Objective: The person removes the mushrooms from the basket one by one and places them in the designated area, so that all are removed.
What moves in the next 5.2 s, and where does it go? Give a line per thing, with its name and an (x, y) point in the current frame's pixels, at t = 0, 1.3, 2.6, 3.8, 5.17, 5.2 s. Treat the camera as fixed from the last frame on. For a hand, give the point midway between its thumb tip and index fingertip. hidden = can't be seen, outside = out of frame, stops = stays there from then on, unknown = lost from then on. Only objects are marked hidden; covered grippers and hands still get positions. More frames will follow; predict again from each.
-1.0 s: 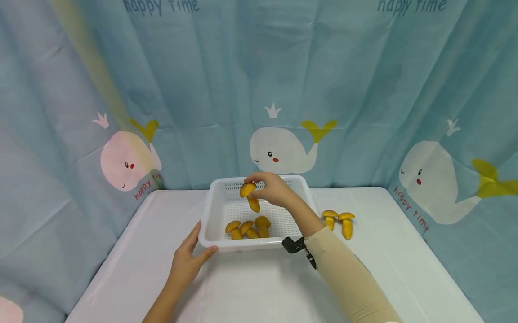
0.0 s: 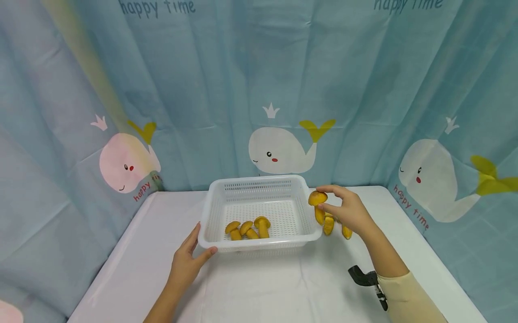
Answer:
yellow mushroom: (319, 206) (363, 214) (366, 224) stops
right hand: (313, 199) (360, 206) (363, 215) (359, 217) (340, 203) (339, 203)

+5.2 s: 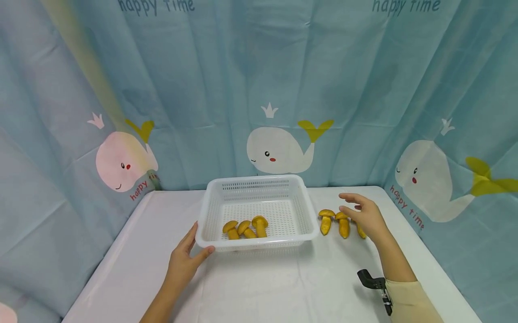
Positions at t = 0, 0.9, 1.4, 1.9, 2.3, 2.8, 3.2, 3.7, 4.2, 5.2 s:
yellow mushroom: (260, 227) (260, 227) (260, 227) (260, 227) (260, 227) (260, 227) (260, 227) (257, 222) (256, 219) (268, 212)
right hand: (336, 202) (293, 187) (261, 190) (246, 204) (248, 213) (253, 220) (253, 222) (251, 215) (250, 210) (264, 202)

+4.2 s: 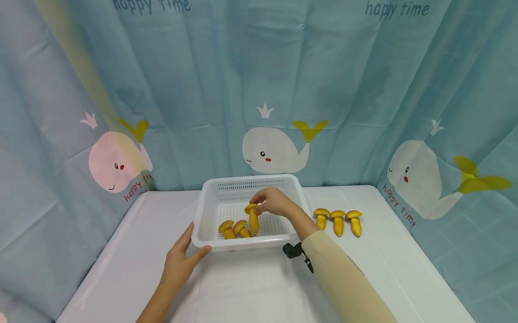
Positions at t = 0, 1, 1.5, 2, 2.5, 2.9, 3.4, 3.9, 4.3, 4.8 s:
yellow mushroom: (253, 218) (264, 211) (281, 209) (297, 217) (308, 224) (316, 231) (321, 236) (324, 238) (324, 240) (324, 244)
right hand: (246, 209) (260, 201) (277, 199) (294, 207) (306, 214) (315, 221) (320, 226) (322, 229) (322, 232) (323, 234)

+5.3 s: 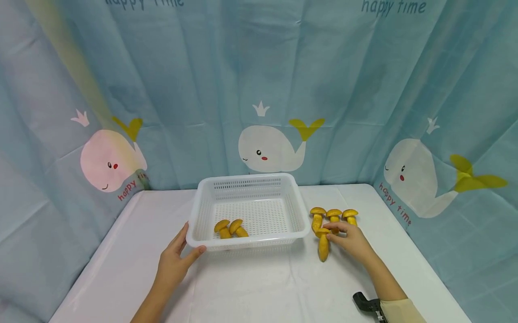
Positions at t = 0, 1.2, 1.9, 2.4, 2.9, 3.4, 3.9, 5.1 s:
right hand: (321, 233) (319, 236) (318, 236) (318, 236) (320, 229) (311, 209) (282, 194) (228, 205)

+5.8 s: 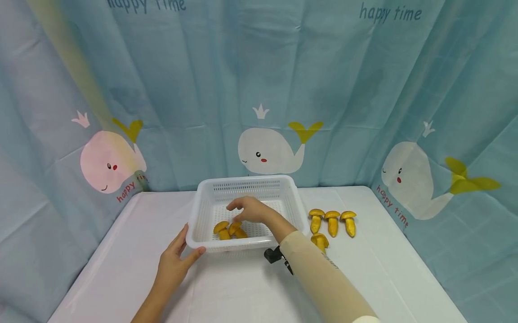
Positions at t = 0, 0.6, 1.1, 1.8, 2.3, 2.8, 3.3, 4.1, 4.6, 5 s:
yellow mushroom: (238, 231) (237, 230) (237, 230) (237, 226) (241, 218) (251, 212) (263, 212) (289, 214) (309, 222) (323, 229)
right hand: (223, 217) (227, 227) (228, 229) (227, 223) (232, 211) (244, 205) (258, 203) (285, 205) (308, 212) (322, 220)

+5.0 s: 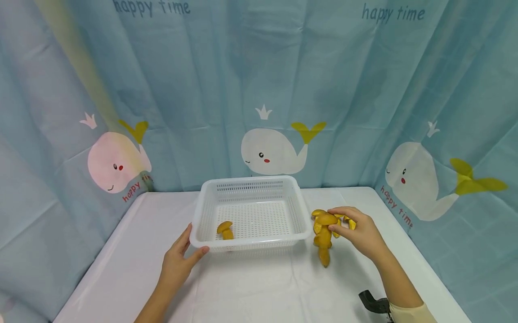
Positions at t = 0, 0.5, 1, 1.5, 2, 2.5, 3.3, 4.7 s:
yellow mushroom: (325, 229) (337, 234) (342, 241) (344, 247) (343, 249) (342, 250) (341, 250) hidden
right hand: (325, 220) (336, 226) (339, 231) (339, 237) (339, 241) (338, 242) (339, 229) (270, 188)

